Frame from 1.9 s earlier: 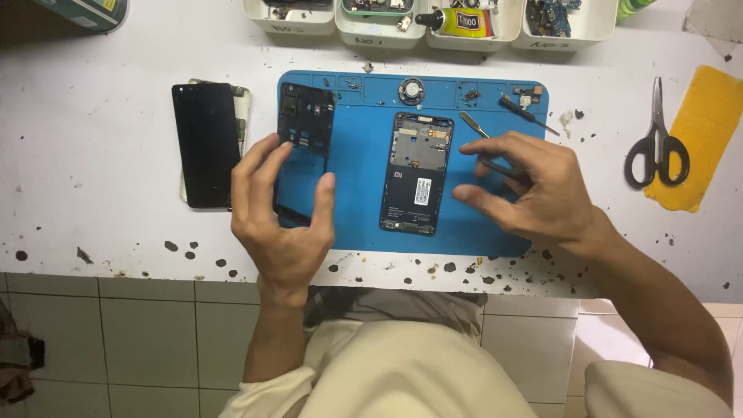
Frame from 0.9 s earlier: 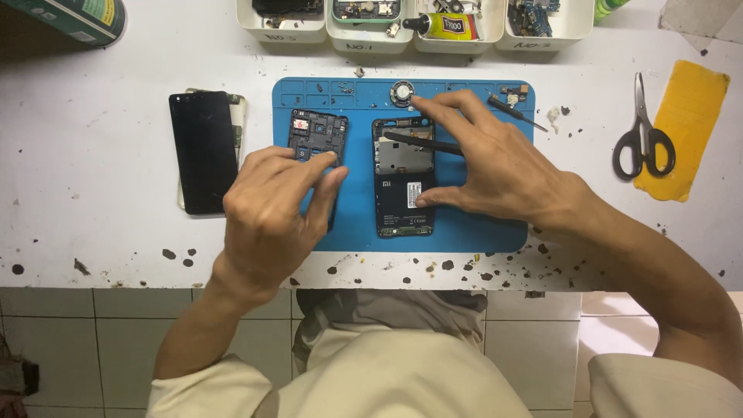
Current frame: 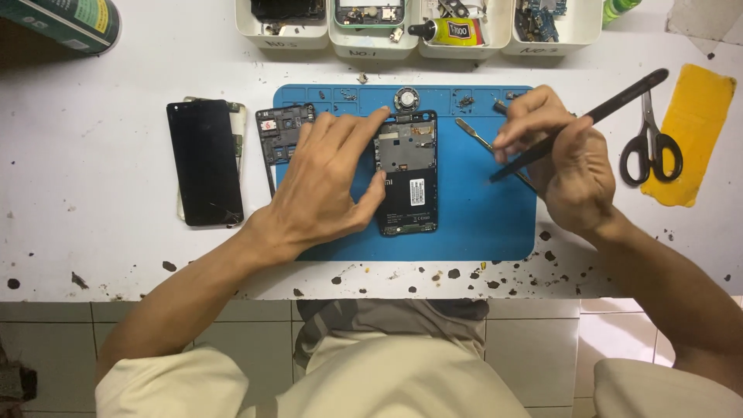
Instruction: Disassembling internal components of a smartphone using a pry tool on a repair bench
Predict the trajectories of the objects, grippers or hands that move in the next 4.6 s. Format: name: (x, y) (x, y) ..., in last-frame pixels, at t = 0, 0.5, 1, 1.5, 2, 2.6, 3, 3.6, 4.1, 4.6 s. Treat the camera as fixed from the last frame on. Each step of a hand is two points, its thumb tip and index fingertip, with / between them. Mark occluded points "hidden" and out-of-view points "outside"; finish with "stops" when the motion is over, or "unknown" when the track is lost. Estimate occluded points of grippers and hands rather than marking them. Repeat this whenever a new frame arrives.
black plastic phone midframe: (293, 163) (291, 164) (297, 166) (304, 181) (308, 181) (301, 184) stops
long black tweezers: (578, 125) (492, 173) (480, 153) (465, 144) (606, 173) (538, 163) (532, 162) (521, 135) (539, 144) (531, 165)
left hand: (381, 174)/(385, 110) (372, 161)/(354, 120) (346, 189)/(324, 112) (324, 224)/(312, 167) (400, 209)/(413, 151) (408, 199)/(412, 154) stops
right hand: (580, 125)/(504, 144) (459, 180)/(447, 170) (457, 160)/(451, 140) (441, 153)/(436, 139) (618, 162)/(519, 186) (487, 167)/(483, 153) (487, 162)/(483, 158) (478, 148)/(473, 154) (488, 158)/(480, 158) (483, 170)/(480, 162)

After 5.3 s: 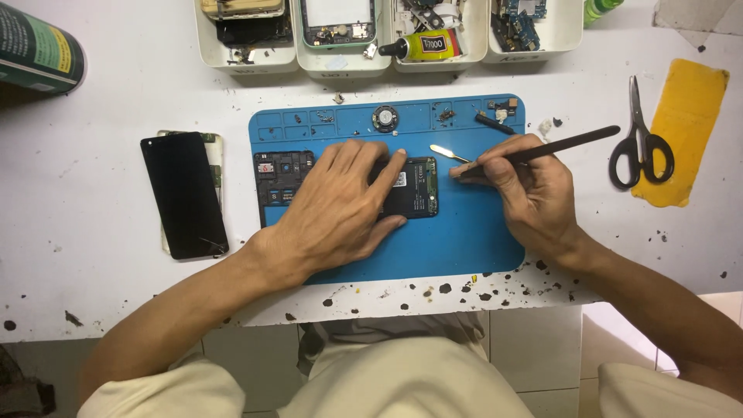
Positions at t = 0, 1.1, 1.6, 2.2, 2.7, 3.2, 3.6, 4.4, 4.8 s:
opened Mi phone chassis with barcode label: (378, 188) (403, 191) (404, 193) (406, 191) (407, 194) (407, 192) (409, 193) (407, 194) (403, 188)
long black tweezers: (535, 152) (574, 149) (575, 158) (570, 180) (577, 135) (572, 175) (575, 163) (554, 118) (557, 132)
left hand: (402, 219)/(402, 152) (442, 216)/(419, 145) (442, 215)/(419, 147) (445, 212)/(420, 144) (445, 217)/(420, 144) (445, 215)/(419, 143) (446, 214)/(423, 147) (445, 218)/(422, 143) (441, 213)/(416, 134)
right hand: (489, 164)/(482, 163) (509, 151)/(501, 144) (512, 156)/(504, 147) (501, 171)/(493, 157) (514, 142)/(500, 137) (512, 166)/(501, 153) (506, 157)/(496, 148) (500, 133)/(480, 142) (492, 145)/(484, 147)

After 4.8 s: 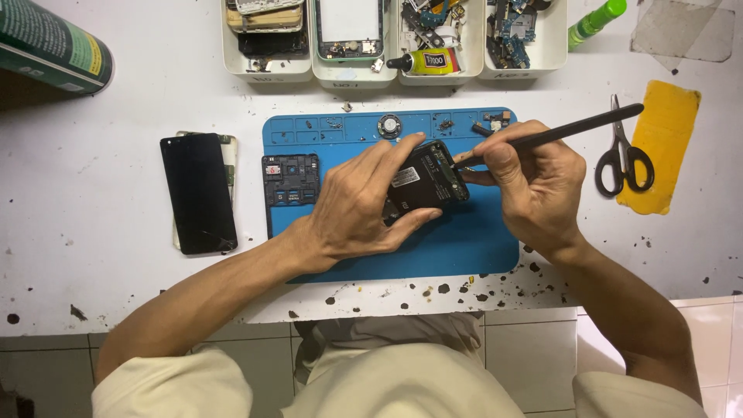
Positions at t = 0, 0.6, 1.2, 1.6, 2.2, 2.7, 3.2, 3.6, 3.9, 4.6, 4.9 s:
long black tweezers: (546, 136) (547, 139) (551, 144) (553, 144) (552, 153) (549, 152) (550, 152) (551, 153) (550, 150) (546, 143) (547, 145)
left hand: (441, 211)/(419, 136) (438, 209)/(417, 135) (439, 208)/(418, 133) (438, 208)/(418, 132) (439, 208)/(413, 122) (435, 205)/(444, 161) (436, 206)/(435, 163) (436, 206)/(431, 165) (436, 207)/(434, 161) (439, 206)/(433, 144) (438, 206)/(417, 125)
right hand: (488, 147)/(481, 151) (493, 152)/(482, 157) (497, 153)/(486, 158) (500, 154)/(487, 156) (496, 165)/(485, 164) (488, 167)/(478, 166) (491, 167)/(481, 165) (490, 167)/(481, 165) (492, 162)/(483, 165) (491, 157)/(483, 157) (492, 158)/(482, 156)

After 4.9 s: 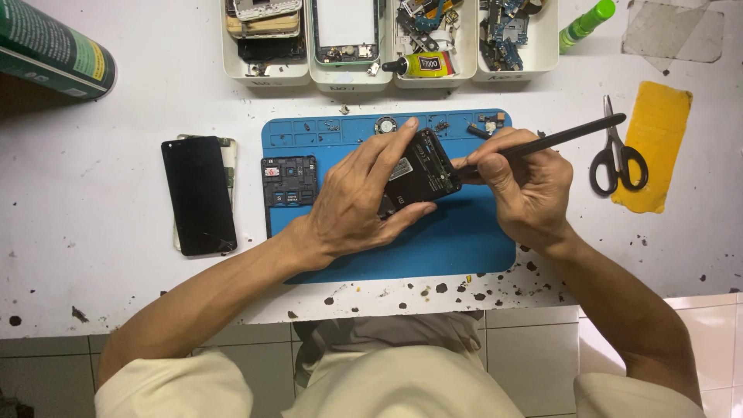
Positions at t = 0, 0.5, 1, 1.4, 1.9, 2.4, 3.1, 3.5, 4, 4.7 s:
opened Mi phone chassis with barcode label: (401, 181) (401, 181) (400, 181) (400, 183) (400, 183) (396, 185) (400, 188) (410, 188) (405, 214) (395, 208)
long black tweezers: (539, 144) (543, 162) (542, 174) (545, 201) (591, 145) (474, 208) (487, 192) (496, 193) (465, 278) (416, 284)
left hand: (434, 205)/(412, 125) (431, 206)/(425, 161) (432, 207)/(426, 163) (432, 208)/(425, 165) (435, 209)/(424, 147) (432, 203)/(402, 124) (417, 205)/(407, 141) (412, 224)/(424, 152) (369, 231)/(419, 179) (367, 203)/(393, 196)
right hand: (485, 157)/(476, 155) (481, 170)/(475, 165) (477, 179)/(471, 173) (478, 198)/(469, 183) (538, 148)/(520, 147) (439, 190)/(438, 171) (450, 174)/(463, 173) (465, 191)/(463, 160) (443, 276)/(447, 231) (409, 269)/(424, 239)

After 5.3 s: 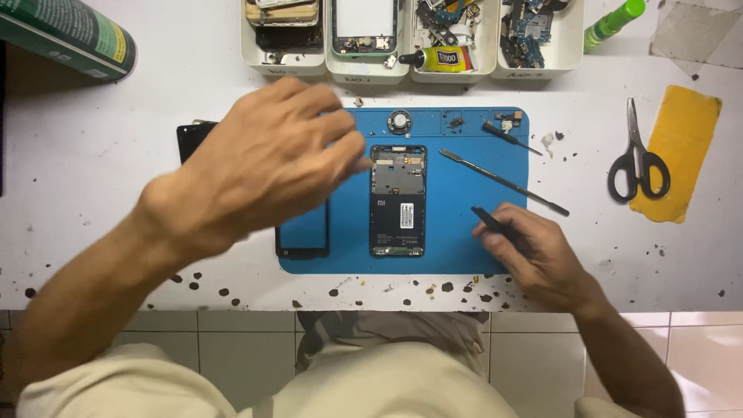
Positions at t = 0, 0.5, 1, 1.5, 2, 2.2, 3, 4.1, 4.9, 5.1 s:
black plastic phone midframe: (303, 202) (303, 202) (303, 202) (303, 202) (302, 194) (302, 192) (299, 187) stops
long black tweezers: (502, 230) (499, 139) (503, 155) (491, 165) (483, 171) (471, 176) (463, 181) (466, 181) (440, 172) (440, 167)
left hand: (368, 166)/(332, 155) outside (351, 244)/(337, 178) (346, 245)/(340, 173) (388, 198)/(387, 182) (389, 206)/(394, 182) (387, 201)/(394, 190) (392, 229)/(383, 165) stops
right hand: (485, 239)/(474, 236) (490, 162)/(475, 161) (497, 181)/(480, 178) (486, 191)/(467, 175) (448, 192)/(447, 180) (449, 190)/(444, 176) (442, 188)/(435, 178) (437, 193)/(433, 176) (417, 186)/(418, 174) (416, 180)/(417, 170)

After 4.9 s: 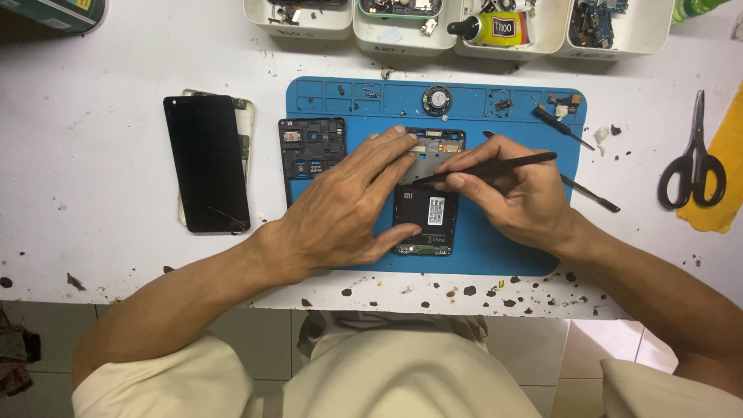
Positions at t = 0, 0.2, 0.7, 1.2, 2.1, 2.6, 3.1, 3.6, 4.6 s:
long black tweezers: (482, 170) (482, 164) (479, 168) (484, 162) (533, 143) (530, 145) (519, 124) stops
left hand: (418, 230)/(414, 156) (419, 231)/(415, 156) (417, 230)/(414, 156) (417, 230)/(414, 157) (419, 228)/(434, 184) (419, 227)/(429, 190) (422, 228)/(429, 188) (422, 227)/(429, 189) (422, 227)/(422, 177)
right hand: (452, 184)/(454, 169) (453, 178)/(453, 165) (450, 185)/(449, 169) (455, 177)/(454, 166) (496, 164)/(492, 157) (496, 160)/(492, 154) (485, 142)/(482, 145) stops

